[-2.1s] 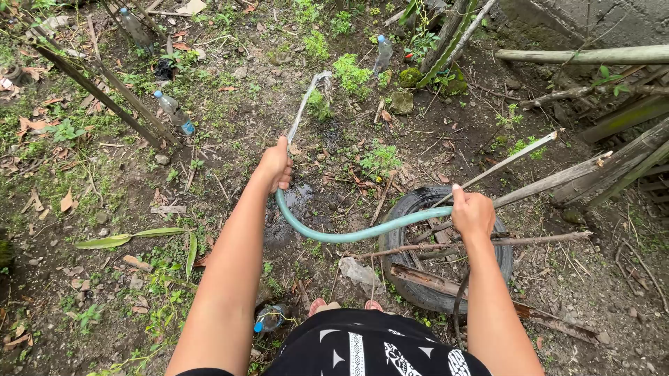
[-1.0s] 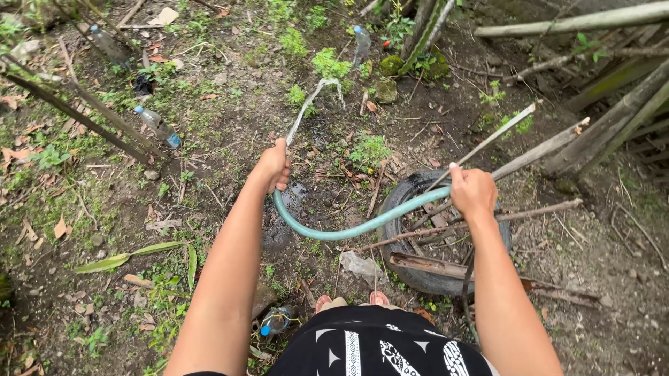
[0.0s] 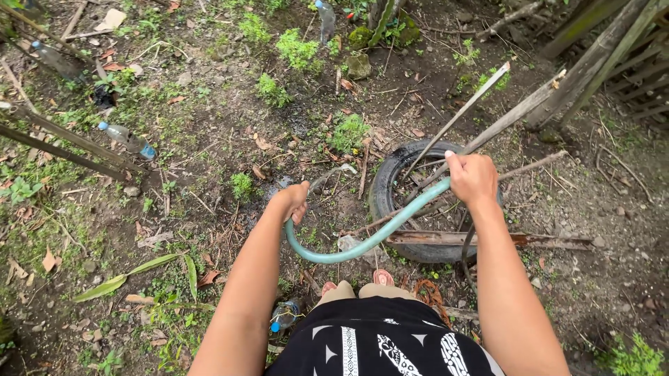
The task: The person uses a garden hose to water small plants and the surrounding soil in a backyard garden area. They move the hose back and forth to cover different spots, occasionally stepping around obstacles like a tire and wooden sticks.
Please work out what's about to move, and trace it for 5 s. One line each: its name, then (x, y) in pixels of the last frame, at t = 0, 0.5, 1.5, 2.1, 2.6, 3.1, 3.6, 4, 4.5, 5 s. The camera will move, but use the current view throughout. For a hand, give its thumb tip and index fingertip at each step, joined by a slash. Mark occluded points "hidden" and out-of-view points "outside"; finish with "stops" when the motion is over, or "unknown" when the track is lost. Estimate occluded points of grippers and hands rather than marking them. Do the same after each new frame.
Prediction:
light blue garden hose: (358, 251) (368, 250) (323, 184) (316, 114) (334, 89) (332, 87) (317, 100) (317, 99) (321, 92) (322, 89)
left hand: (305, 182)/(306, 205) (314, 171)/(317, 192) (249, 58)/(253, 88) outside/(254, 24) outside outside/(290, 0) outside/(286, 8) outside/(285, 4) outside outside
right hand: (449, 158)/(460, 184) (473, 167)/(481, 194) (418, 188)/(419, 170) (409, 118)/(427, 126) (428, 101)/(447, 114) (423, 96)/(443, 109) (407, 106)/(428, 115) (434, 87)/(437, 117) (442, 74)/(440, 101) (443, 75)/(441, 102)

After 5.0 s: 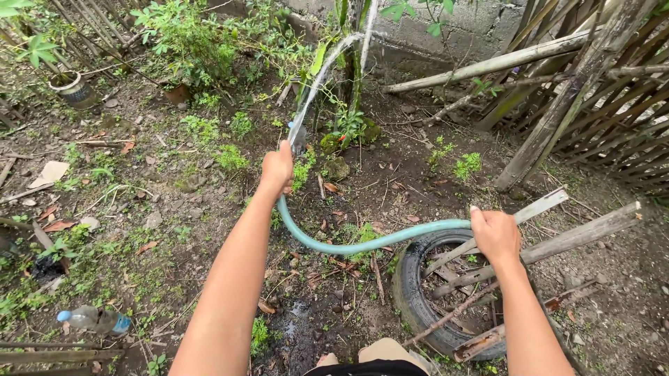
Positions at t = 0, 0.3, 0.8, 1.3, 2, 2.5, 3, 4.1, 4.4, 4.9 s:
light blue garden hose: (355, 249) (357, 248) (356, 248) (357, 248) (357, 250) (356, 254) (355, 284) (354, 289) (349, 291) (308, 292)
left hand: (284, 145)/(293, 166) (283, 147)/(292, 167) (282, 149)/(291, 169) (282, 151)/(292, 170) (282, 152)/(292, 171) (280, 155)/(290, 174) (273, 206)/(284, 222) (265, 203)/(277, 221) (259, 204)/(272, 222) (205, 207)/(223, 223)
right hand: (474, 213)/(476, 235) (477, 212)/(478, 234) (478, 212)/(478, 234) (479, 213)/(479, 233) (477, 214)/(479, 235) (475, 216)/(478, 238) (467, 230)/(475, 253) (468, 238)/(477, 262) (459, 241)/(468, 264) (410, 238)/(416, 262)

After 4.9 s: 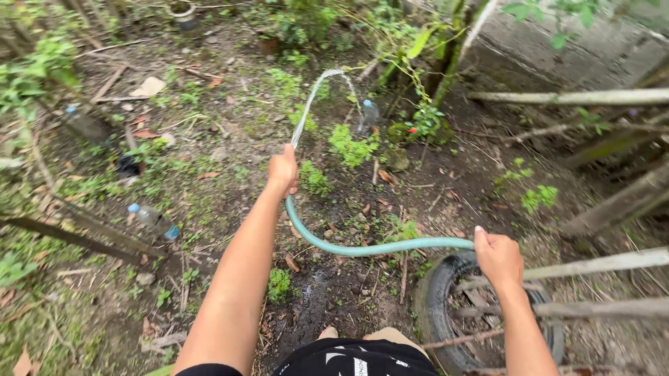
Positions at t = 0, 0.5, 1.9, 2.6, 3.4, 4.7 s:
light blue garden hose: (363, 251) (342, 248) (336, 248) (325, 253) (301, 257) (351, 200)
left hand: (290, 147)/(300, 166) (258, 147)/(272, 168) (251, 146)/(265, 167) (245, 155)/(259, 177) (214, 167)/(226, 190) (319, 133)/(331, 150)
right hand: (480, 231)/(477, 257) (449, 224)/(450, 251) (439, 233)/(439, 250) (416, 206)/(425, 225) (374, 176)/(395, 192) (324, 171)/(326, 136)

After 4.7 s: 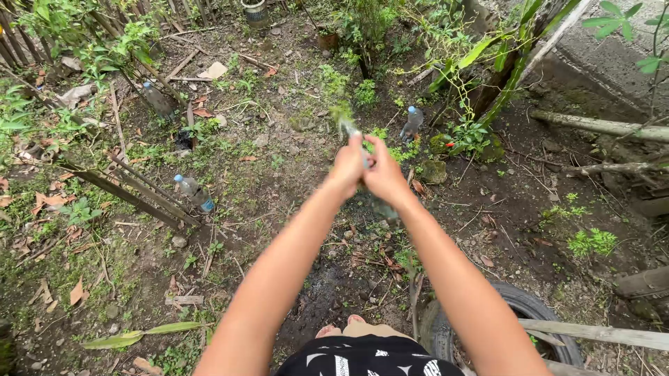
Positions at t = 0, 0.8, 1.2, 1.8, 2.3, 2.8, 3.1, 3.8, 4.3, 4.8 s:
light blue garden hose: (378, 205) (380, 194) (400, 233) (399, 268) (405, 264) (410, 265) (409, 264) (400, 248) (395, 242) (395, 240)
left hand: (357, 132)/(367, 151) (389, 244)/(390, 228) (334, 243)/(327, 241) (327, 255)/(321, 249) (322, 244)/(322, 246) (323, 246)/(325, 247) (322, 244)/(324, 245) (315, 237)/(319, 241) stops
right hand: (356, 171)/(365, 137) (384, 120)/(390, 83) (469, 122)/(454, 169) (445, 182)/(443, 207) (450, 186)/(451, 208) (453, 190)/(454, 211) (453, 190)/(450, 218) (452, 164)/(446, 185) (445, 157)/(440, 174) (442, 158)/(439, 176)

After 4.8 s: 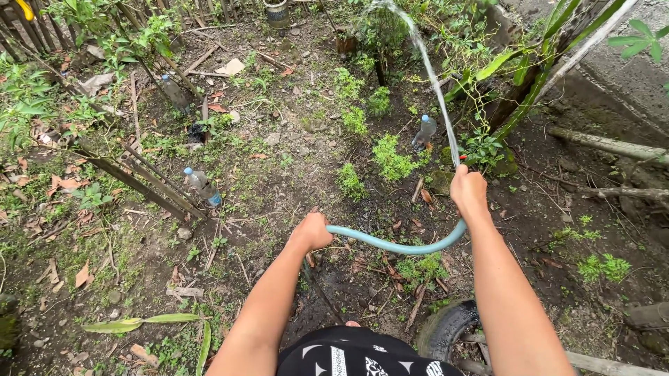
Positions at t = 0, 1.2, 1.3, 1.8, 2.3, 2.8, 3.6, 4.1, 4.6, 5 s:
light blue garden hose: (408, 250) (408, 253) (408, 255) (414, 266) (415, 275) (411, 281) (415, 292) (426, 306) stops
left hand: (325, 237)/(329, 242) (326, 238)/(329, 244) (326, 238)/(329, 243) (331, 240)/(335, 244) (333, 243)/(335, 246) (334, 245)/(337, 250) (342, 248)/(344, 251) (355, 251)/(354, 258) stops
right hand: (462, 172)/(456, 189) (465, 177)/(458, 196) (465, 178)/(458, 196) (467, 199)/(466, 219) (461, 212)/(453, 237) (452, 224)/(451, 252) (487, 242)/(470, 269) (497, 260)/(478, 285) stops

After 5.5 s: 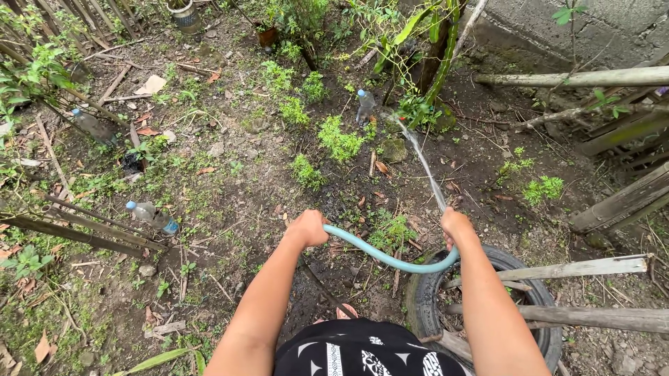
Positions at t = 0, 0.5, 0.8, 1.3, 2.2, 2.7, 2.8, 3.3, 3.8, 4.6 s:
light blue garden hose: (399, 264) (399, 267) (407, 272) (428, 290) (429, 296) (428, 297) (429, 297) (429, 296) (425, 303) (406, 279)
left hand: (319, 234)/(323, 240) (321, 237)/(325, 242) (332, 233)/(331, 238) (369, 230)/(361, 235) (371, 233)/(369, 234) (370, 234)/(367, 234) (370, 234)/(366, 234) (370, 233)/(366, 236) (374, 236)/(369, 237) (342, 239)/(339, 238)
right hand: (447, 211)/(440, 240) (450, 214)/(440, 241) (479, 225)/(459, 247) (524, 264)/(494, 284) (526, 271)/(499, 288) (526, 272)/(500, 287) (528, 272)/(502, 287) (527, 269)/(495, 293) (499, 290)/(483, 311) (467, 221)/(464, 248)

